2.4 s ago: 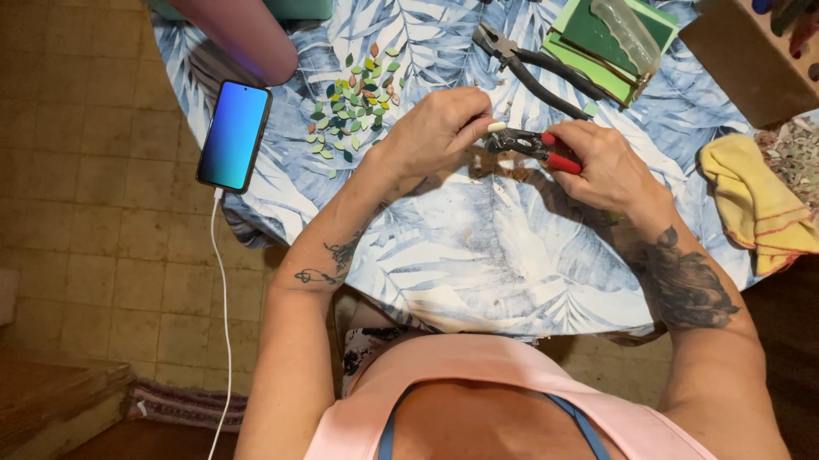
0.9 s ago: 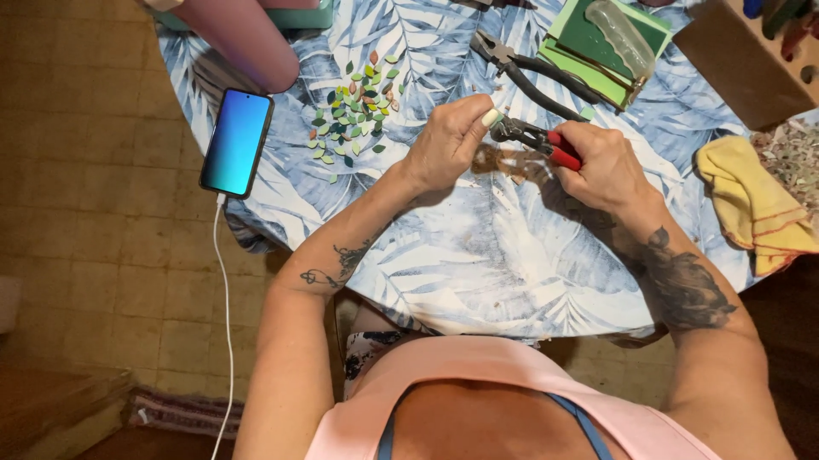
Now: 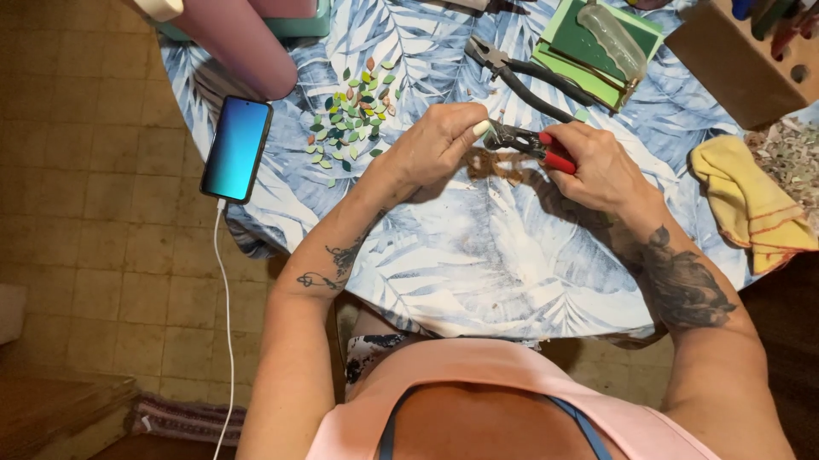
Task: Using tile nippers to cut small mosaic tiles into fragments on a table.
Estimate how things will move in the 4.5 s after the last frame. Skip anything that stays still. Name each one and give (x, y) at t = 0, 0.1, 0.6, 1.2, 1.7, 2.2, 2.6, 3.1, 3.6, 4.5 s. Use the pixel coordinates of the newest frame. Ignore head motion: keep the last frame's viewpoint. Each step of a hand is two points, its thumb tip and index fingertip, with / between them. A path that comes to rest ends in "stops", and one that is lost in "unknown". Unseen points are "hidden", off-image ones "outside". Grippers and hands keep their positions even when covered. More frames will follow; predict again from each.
right hand: (552, 174)/(544, 135) (552, 175)/(544, 137) (557, 170)/(550, 130) (553, 170)/(548, 136) (554, 171)/(549, 135) (559, 167)/(554, 130) (559, 166)/(555, 130) (560, 161)/(560, 141) (560, 167)/(553, 127) (556, 166)/(550, 131)

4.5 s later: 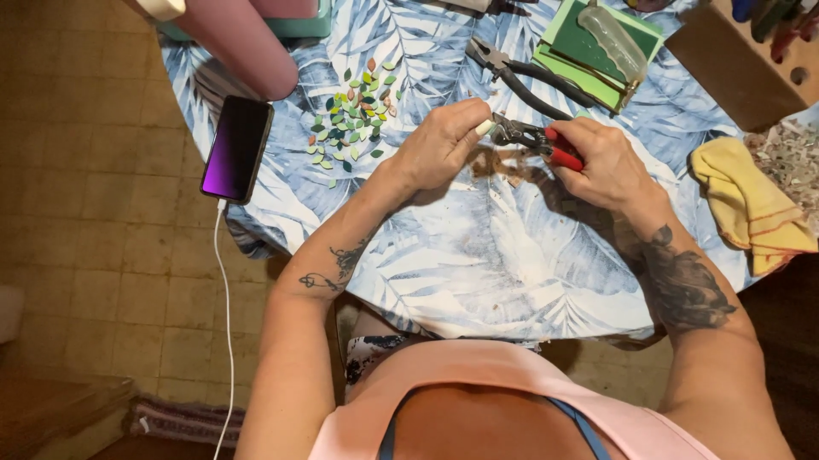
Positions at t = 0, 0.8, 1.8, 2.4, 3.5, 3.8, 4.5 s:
red-handled tile nippers: (537, 138) (534, 140) (533, 139) (558, 117) (573, 96) stops
small pale green mosaic tile: (493, 124) (494, 118) (493, 120) (491, 116) (358, 79) hidden hidden
left hand: (482, 123)/(487, 134) (485, 116)/(480, 137) (483, 118)/(481, 136) (477, 109)/(488, 126) (344, 84)/(341, 88) (342, 167)/(333, 186) (358, 230)/(355, 199)
right hand: (556, 166)/(550, 131) (551, 167)/(545, 130) (553, 168)/(544, 134) (557, 151)/(556, 133) (558, 122)/(551, 126) stops

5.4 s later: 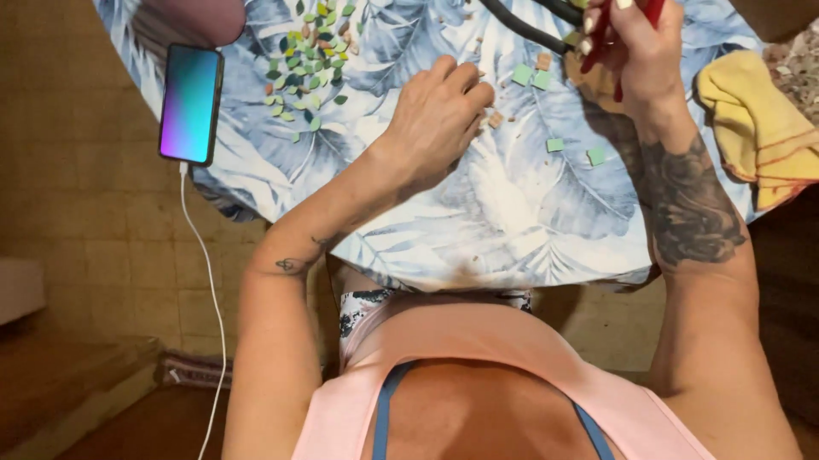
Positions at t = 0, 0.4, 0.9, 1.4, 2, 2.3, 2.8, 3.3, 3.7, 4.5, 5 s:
red-handled tile nippers: (617, 23) (615, 12) (553, 17) (545, 28) (521, 44) (517, 59) (513, 61) (514, 62) (514, 61) (512, 67) (515, 70)
green mosaic tile with tan back: (495, 120) (505, 101) (458, 62) (456, 51) (445, 34) (447, 27) (459, 32) (463, 36) (462, 36) (460, 49) (461, 51)
left hand: (482, 114)/(476, 104) (486, 98)/(498, 92) (446, 51)/(473, 46) (437, 42)/(453, 32) (429, 32)/(434, 21) (430, 30)/(424, 18) (440, 39)/(439, 25) (447, 38)/(445, 22) (446, 37)/(446, 23) (437, 43)/(448, 64) (440, 47)/(448, 65)
right hand: outside/(600, 5) (602, 1)/(584, 9) (540, 51)/(531, 58) (533, 57)/(526, 64) (524, 76)/(524, 55) (532, 88)/(528, 51) (530, 90)/(526, 53) (532, 96)/(526, 49) (531, 95)/(527, 50) (536, 101)/(528, 58) (538, 101)/(529, 61)

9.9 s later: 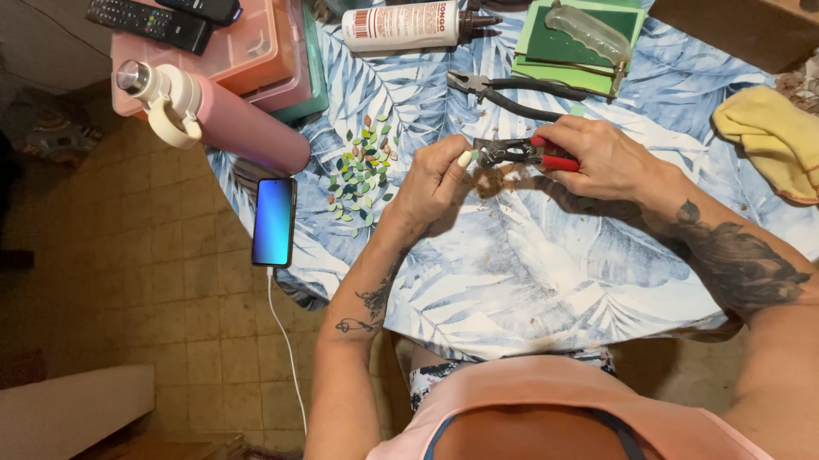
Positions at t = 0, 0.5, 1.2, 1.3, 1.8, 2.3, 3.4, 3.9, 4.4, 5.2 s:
red-handled tile nippers: (525, 152) (525, 154) (522, 152) (521, 151) (523, 151) (523, 152) (525, 155) (527, 154) (525, 154) (505, 176)
right hand: (549, 172)/(537, 139) (554, 173)/(550, 153) (547, 173)/(536, 139) (546, 174)/(535, 138) (549, 173)/(540, 144) (546, 174)/(532, 141) (549, 176)/(534, 144) (553, 176)/(539, 149) (551, 174)/(535, 143) (486, 217)/(485, 200)

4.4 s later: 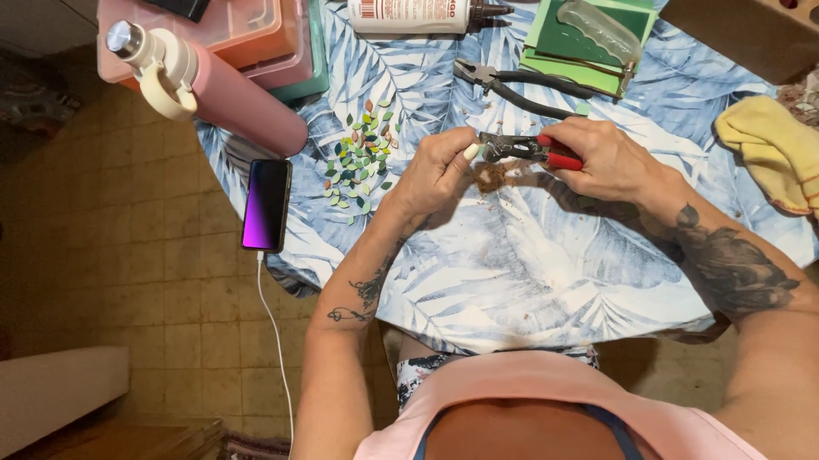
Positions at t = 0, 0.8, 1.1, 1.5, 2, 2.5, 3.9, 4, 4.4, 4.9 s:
red-handled tile nippers: (530, 149) (516, 169) (513, 179) (513, 175) (522, 172) (522, 154) stops
green mosaic tile with tan back: (482, 149) (476, 148) (466, 152) (465, 150) (472, 154) (467, 143) (470, 153) stops
left hand: (474, 145)/(475, 161) (470, 146)/(472, 161) (462, 138)/(463, 159) (459, 128)/(474, 164) (477, 153)/(482, 167) (455, 138)/(457, 154) (460, 147)/(463, 159) stops
right hand: (554, 171)/(541, 138) (495, 209)/(493, 192) (487, 215)/(489, 205) (492, 214)/(496, 200) (493, 207)/(490, 180) (540, 177)/(541, 168) (544, 182)/(534, 155) (542, 183)/(533, 152) (556, 178)/(555, 173) (545, 182)/(533, 151)

